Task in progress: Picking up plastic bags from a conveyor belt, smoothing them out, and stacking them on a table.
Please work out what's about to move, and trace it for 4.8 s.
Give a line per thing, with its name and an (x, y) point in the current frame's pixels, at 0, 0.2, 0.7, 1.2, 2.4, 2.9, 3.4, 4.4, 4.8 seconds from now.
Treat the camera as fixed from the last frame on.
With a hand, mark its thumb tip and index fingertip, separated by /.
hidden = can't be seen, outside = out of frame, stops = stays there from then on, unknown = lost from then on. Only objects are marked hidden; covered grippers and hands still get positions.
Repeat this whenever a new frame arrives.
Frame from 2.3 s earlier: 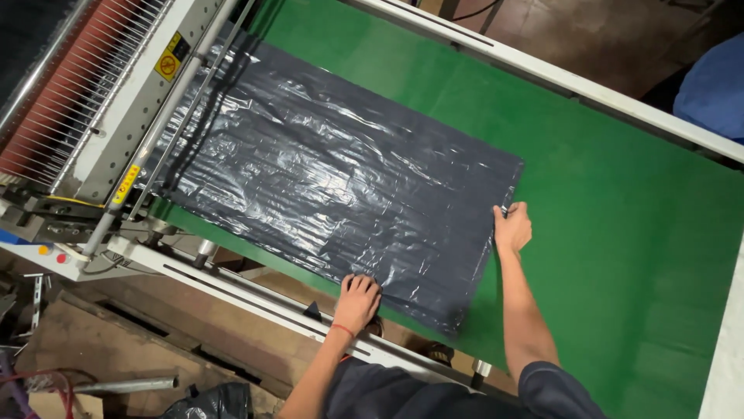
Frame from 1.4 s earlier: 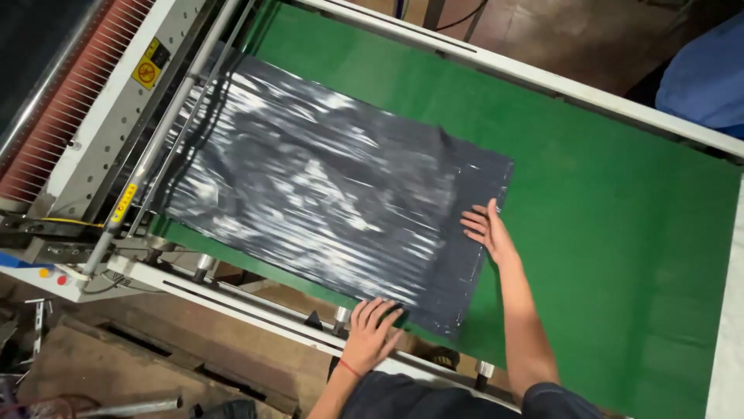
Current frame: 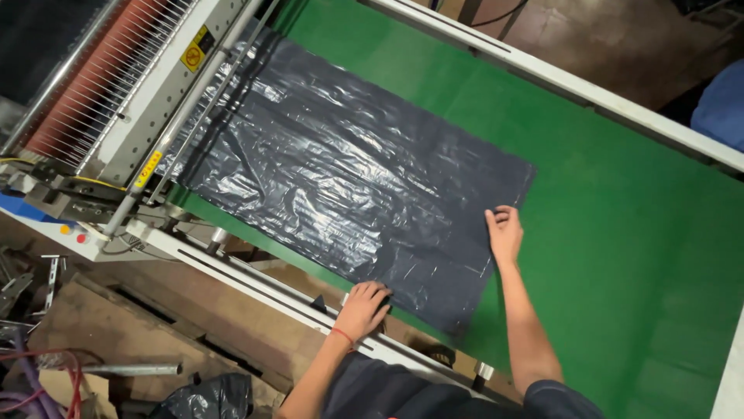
left hand: (388, 309)/(389, 294) (389, 309)/(390, 295) (385, 300)/(384, 281) (412, 320)/(412, 292) (388, 307)/(388, 288) (397, 308)/(400, 290) (407, 323)/(405, 290) (393, 311)/(392, 290) (383, 298)/(381, 280)
right hand: (489, 213)/(499, 211) (470, 220)/(472, 217) (474, 205)/(458, 206) (504, 218)/(515, 219) (459, 217)/(449, 222) (482, 210)/(459, 214) (524, 217)/(504, 221) (488, 226)/(504, 224) (448, 216)/(445, 215)

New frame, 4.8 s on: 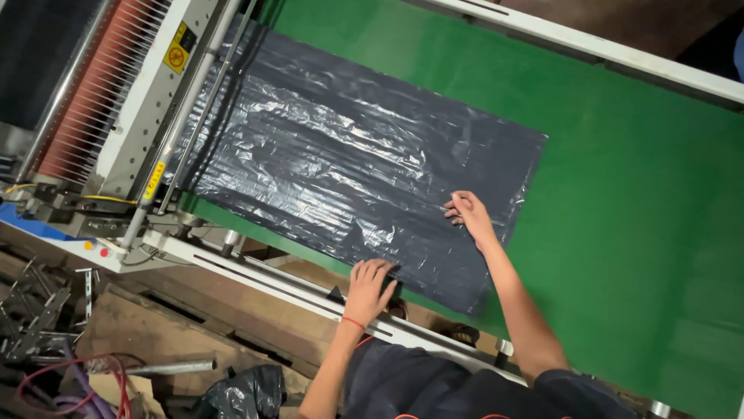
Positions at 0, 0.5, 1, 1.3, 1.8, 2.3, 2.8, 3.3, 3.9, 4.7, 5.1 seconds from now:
left hand: (396, 283)/(393, 265) (412, 292)/(407, 263) (419, 293)/(414, 263) (416, 298)/(411, 267) (414, 292)/(410, 269) (385, 275)/(383, 260) (402, 285)/(395, 261) (400, 279)/(398, 268) (402, 276)/(397, 273) (364, 275)/(360, 261) (379, 279)/(374, 255)
right hand: (455, 194)/(452, 194) (493, 176)/(485, 188) (511, 183)/(525, 181) (514, 179)/(534, 176) (518, 178)/(533, 168) (448, 196)/(455, 190) (506, 175)/(501, 184) (518, 159)/(528, 162) (524, 157)/(540, 151) (446, 178)/(443, 180) (484, 161)/(494, 173)

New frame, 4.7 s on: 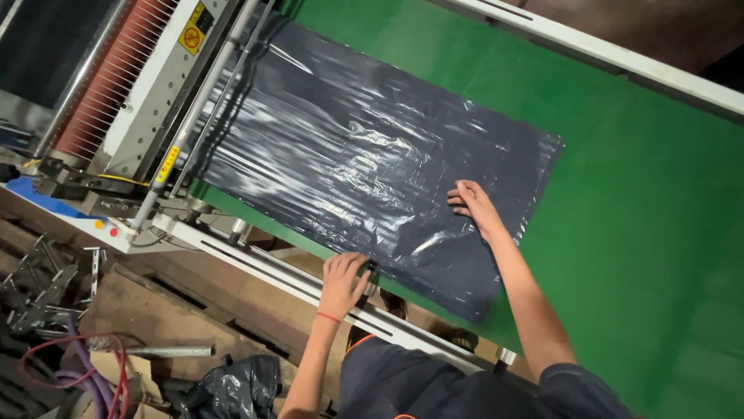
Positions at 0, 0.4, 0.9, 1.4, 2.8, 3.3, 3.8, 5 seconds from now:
stack of dark grey plastic bags: (370, 172) (366, 170) (369, 171) (371, 171) (425, 182) (576, 230) outside outside
left hand: (372, 274)/(368, 259) (385, 279)/(382, 254) (387, 271)/(383, 267) (388, 272)/(384, 269) (405, 294)/(410, 265) (548, 326)/(545, 323) (717, 348)/(694, 337) outside
right hand: (460, 182)/(456, 183) (500, 167)/(509, 180) (533, 172)/(540, 177) (537, 174)/(550, 174) (510, 234)/(501, 238) (665, 364)/(618, 355) outside outside

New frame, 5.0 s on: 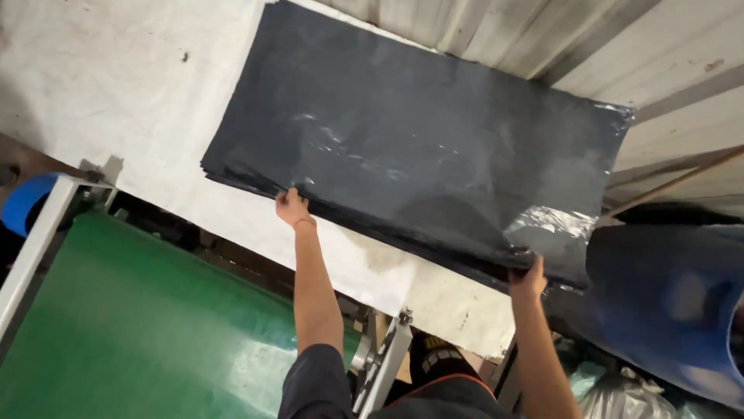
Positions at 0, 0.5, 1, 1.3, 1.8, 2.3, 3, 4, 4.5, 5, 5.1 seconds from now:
stack of dark grey plastic bags: (418, 145) (419, 153) (340, 186) stops
left hand: (294, 189)/(286, 189) (283, 208)/(265, 206) outside outside outside outside outside outside outside outside outside
right hand: (535, 247)/(532, 262) (526, 277)/(526, 287) (310, 405)/(321, 404) outside outside outside outside outside outside outside outside

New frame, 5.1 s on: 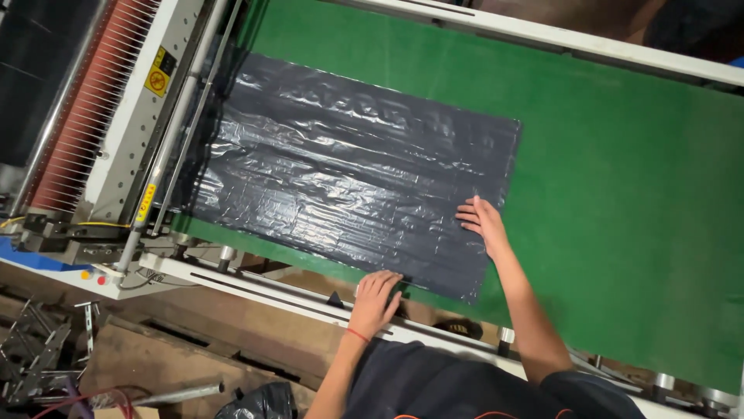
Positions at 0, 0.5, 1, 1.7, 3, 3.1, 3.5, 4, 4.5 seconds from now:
left hand: (401, 294)/(401, 277) (416, 300)/(412, 268) (403, 283)/(401, 276) (400, 286)/(400, 278) (408, 278)/(405, 273) (409, 279)/(405, 276) (407, 281)/(403, 279) (401, 283)/(400, 276) (394, 275)/(392, 257)
right hand: (477, 197)/(466, 202) (536, 181)/(507, 189) (503, 178)/(512, 176) (491, 186)/(500, 189) (510, 172)/(516, 171) (508, 175)/(515, 174) (508, 173)/(520, 177) (485, 188)/(495, 188) (489, 169)/(472, 178)

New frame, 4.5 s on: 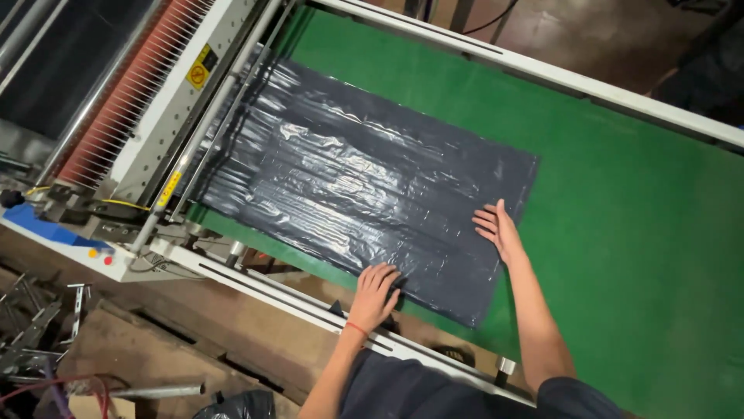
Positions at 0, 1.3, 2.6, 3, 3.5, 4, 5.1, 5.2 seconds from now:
stack of dark grey plastic bags: (363, 192) (360, 190) (354, 189) (359, 180) (360, 176) (372, 177) (357, 181) (359, 179)
left hand: (399, 291)/(400, 273) (406, 304)/(407, 296) (387, 299)/(385, 275) (407, 301)/(406, 287) (412, 297)/(409, 295) (414, 281)/(413, 276) (411, 301)/(409, 291) (411, 299)/(407, 294)
right hand: (502, 199)/(483, 206) (520, 209)/(533, 202) (502, 186)/(501, 197) (520, 187)/(523, 192) (515, 169)/(526, 167) (450, 185)/(457, 174) (519, 183)/(531, 190) (519, 181)/(527, 184)

